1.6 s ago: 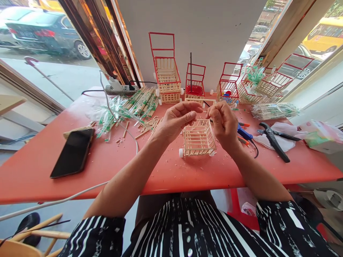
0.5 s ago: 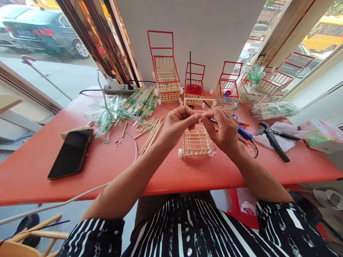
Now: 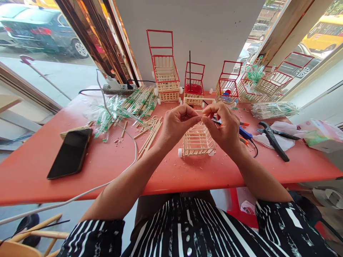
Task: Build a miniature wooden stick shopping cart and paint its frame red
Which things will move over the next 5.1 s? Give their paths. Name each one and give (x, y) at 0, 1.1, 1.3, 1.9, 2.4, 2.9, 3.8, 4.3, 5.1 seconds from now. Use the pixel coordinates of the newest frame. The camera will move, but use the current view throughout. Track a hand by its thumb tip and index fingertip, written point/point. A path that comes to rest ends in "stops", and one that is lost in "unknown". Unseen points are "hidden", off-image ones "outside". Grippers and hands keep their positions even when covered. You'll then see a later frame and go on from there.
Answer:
left hand: (210, 117)/(196, 119) (195, 110)/(194, 114) (178, 97)/(183, 103) (185, 106)/(183, 103) (184, 106)/(185, 104) (184, 105)/(185, 105) (184, 104)/(184, 102) stops
right hand: (203, 115)/(205, 119) (214, 104)/(213, 117) unknown

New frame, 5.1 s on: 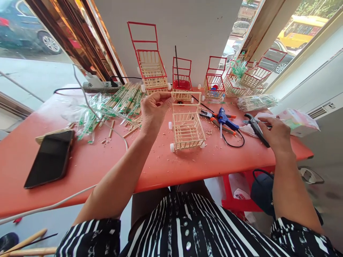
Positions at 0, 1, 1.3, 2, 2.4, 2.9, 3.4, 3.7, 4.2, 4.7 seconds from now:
blue hot glue gun: (224, 119) (245, 101) (238, 90) (214, 103) (204, 97) (201, 95) stops
left hand: (172, 99)/(172, 96) (171, 87)/(173, 89) (171, 74)/(175, 84) (165, 60)/(183, 79) (164, 61)/(182, 82) (160, 59)/(181, 85) (164, 63)/(180, 87) (162, 62)/(180, 86) (159, 60)/(179, 87) (160, 60)/(179, 86)
right hand: (258, 123)/(255, 121) (238, 111)/(239, 112) (230, 103)/(225, 105) (211, 115)/(211, 118) (199, 109)/(199, 108) (196, 106)/(197, 108) stops

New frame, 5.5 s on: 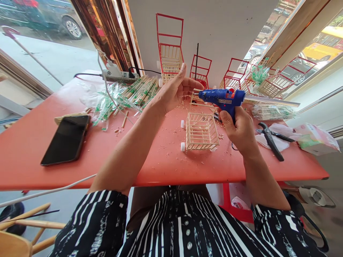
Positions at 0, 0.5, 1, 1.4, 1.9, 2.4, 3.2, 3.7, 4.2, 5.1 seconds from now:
blue hot glue gun: (224, 99) (238, 120) (243, 127) stops
left hand: (187, 58)/(196, 87) (187, 61)/(195, 87) (180, 63)/(190, 85) (187, 90)/(186, 93) (192, 98)/(190, 97) (198, 96)/(194, 99) (195, 97)/(194, 99) (195, 93)/(192, 101) (194, 95)/(192, 101) (190, 100)/(192, 102)

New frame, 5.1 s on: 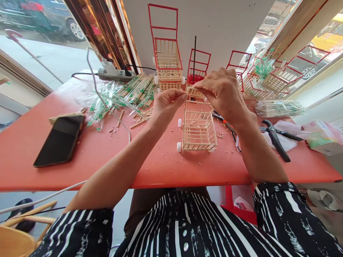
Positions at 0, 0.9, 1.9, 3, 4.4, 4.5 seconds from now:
right hand: (196, 86)/(189, 94) (195, 89)/(189, 91) (198, 89)/(193, 95) (204, 80)/(202, 87) (208, 82)/(206, 88) (206, 85)/(205, 89)

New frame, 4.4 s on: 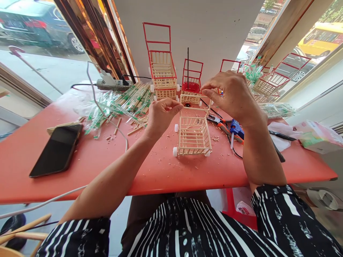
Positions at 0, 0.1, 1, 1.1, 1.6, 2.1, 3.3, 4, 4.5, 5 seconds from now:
right hand: (198, 89)/(198, 94) (197, 91)/(197, 95) (203, 86)/(198, 89) (198, 90)/(191, 89) (190, 94)/(186, 100) stops

